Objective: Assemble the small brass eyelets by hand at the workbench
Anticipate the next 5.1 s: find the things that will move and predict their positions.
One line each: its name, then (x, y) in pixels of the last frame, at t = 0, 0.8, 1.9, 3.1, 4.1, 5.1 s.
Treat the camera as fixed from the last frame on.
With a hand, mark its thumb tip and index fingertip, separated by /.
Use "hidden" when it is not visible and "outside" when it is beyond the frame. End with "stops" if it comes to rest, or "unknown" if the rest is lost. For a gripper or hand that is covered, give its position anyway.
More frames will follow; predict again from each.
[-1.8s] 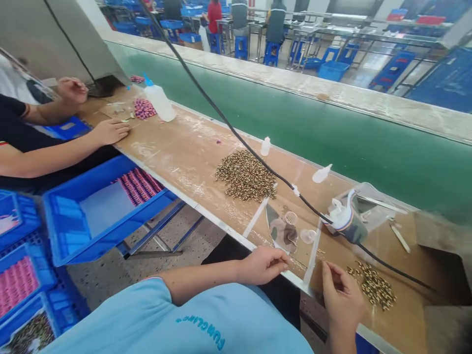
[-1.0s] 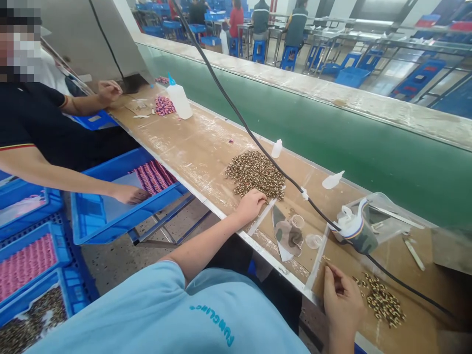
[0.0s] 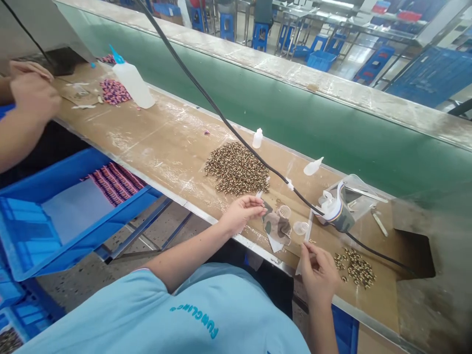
small brass eyelet: (264, 206) (272, 212) (276, 215) stops
thin applicator stick: (305, 243) (280, 212) (287, 216) stops
left hand: (265, 208)/(261, 203) (272, 211)/(267, 210) (278, 214)/(272, 214) (279, 217)/(274, 216) stops
right hand: (304, 245)/(303, 241) (283, 215)/(283, 214) (296, 215)/(296, 218) (294, 219)/(291, 222) (294, 220)/(292, 225) (295, 215)/(294, 215)

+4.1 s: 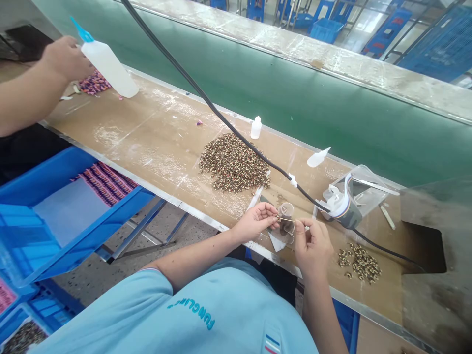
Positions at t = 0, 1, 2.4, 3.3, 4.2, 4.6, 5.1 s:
small brass eyelet: (279, 217) (279, 217) (279, 217) (281, 265) (280, 266) (290, 256) (294, 250)
thin applicator stick: (290, 220) (291, 217) (294, 219) hidden (294, 231) (289, 250) (319, 255)
left hand: (282, 219)/(275, 214) (282, 219)/(277, 212) (281, 220)/(278, 212) (289, 269)/(286, 229) (289, 276)/(284, 230) (292, 258)/(287, 240) (297, 254)/(294, 244)
right hand: (298, 222)/(295, 226) (298, 215)/(297, 214) (302, 225)/(301, 221) (286, 243)/(281, 230) (286, 242)/(282, 232) (293, 254)/(286, 249) (322, 259)/(316, 258)

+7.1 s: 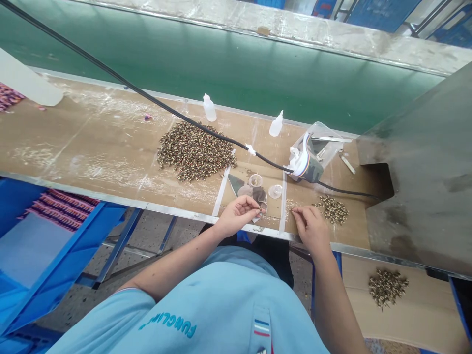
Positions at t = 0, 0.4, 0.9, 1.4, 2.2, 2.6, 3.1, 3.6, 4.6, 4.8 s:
small brass eyelet: (261, 209) (262, 210) (283, 215) stops
left hand: (263, 212)/(256, 209) (264, 212)/(256, 209) (286, 217)/(277, 214) stops
right hand: (294, 212)/(291, 212) (292, 209)/(289, 210) (289, 216)/(286, 218) stops

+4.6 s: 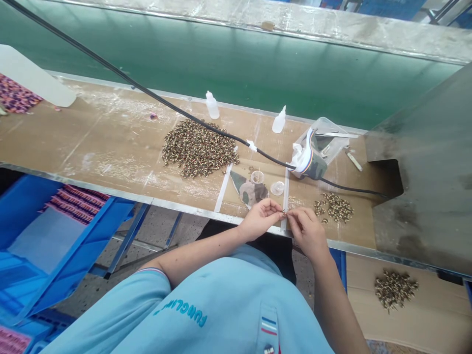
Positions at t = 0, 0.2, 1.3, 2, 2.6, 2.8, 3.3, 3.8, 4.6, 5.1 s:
small brass eyelet: (285, 213) (284, 213) (251, 201) (254, 204) stops
left hand: (288, 215)/(280, 211) (289, 214)/(280, 211) (251, 202)/(245, 200) (254, 205)/(249, 202) stops
right hand: (290, 216)/(286, 215) (290, 216)/(286, 215) (270, 195)/(267, 197) (302, 214)/(299, 213) (307, 215)/(304, 216) (305, 214)/(301, 213) (303, 214)/(300, 213) (307, 215)/(304, 216) (304, 213)/(302, 217) (303, 215)/(302, 217)

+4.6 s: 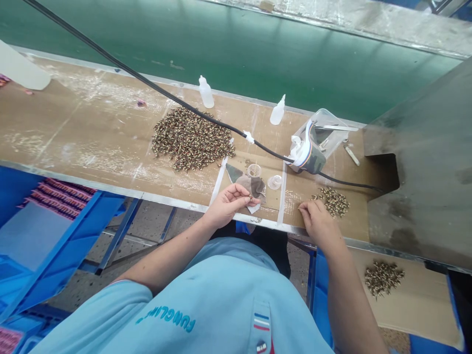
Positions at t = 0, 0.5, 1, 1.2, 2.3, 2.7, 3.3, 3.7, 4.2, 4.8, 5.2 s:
small brass eyelet: (251, 198) (251, 198) (251, 198) (251, 198) (250, 198) (251, 199) (277, 215) (285, 207) stops
left hand: (251, 199)/(246, 196) (252, 199)/(246, 197) (252, 199)/(246, 197) (251, 199)/(246, 196) (252, 200)/(246, 197) (252, 200)/(246, 197) (280, 214)/(271, 212) (288, 208)/(279, 206) (291, 207)/(282, 205) stops

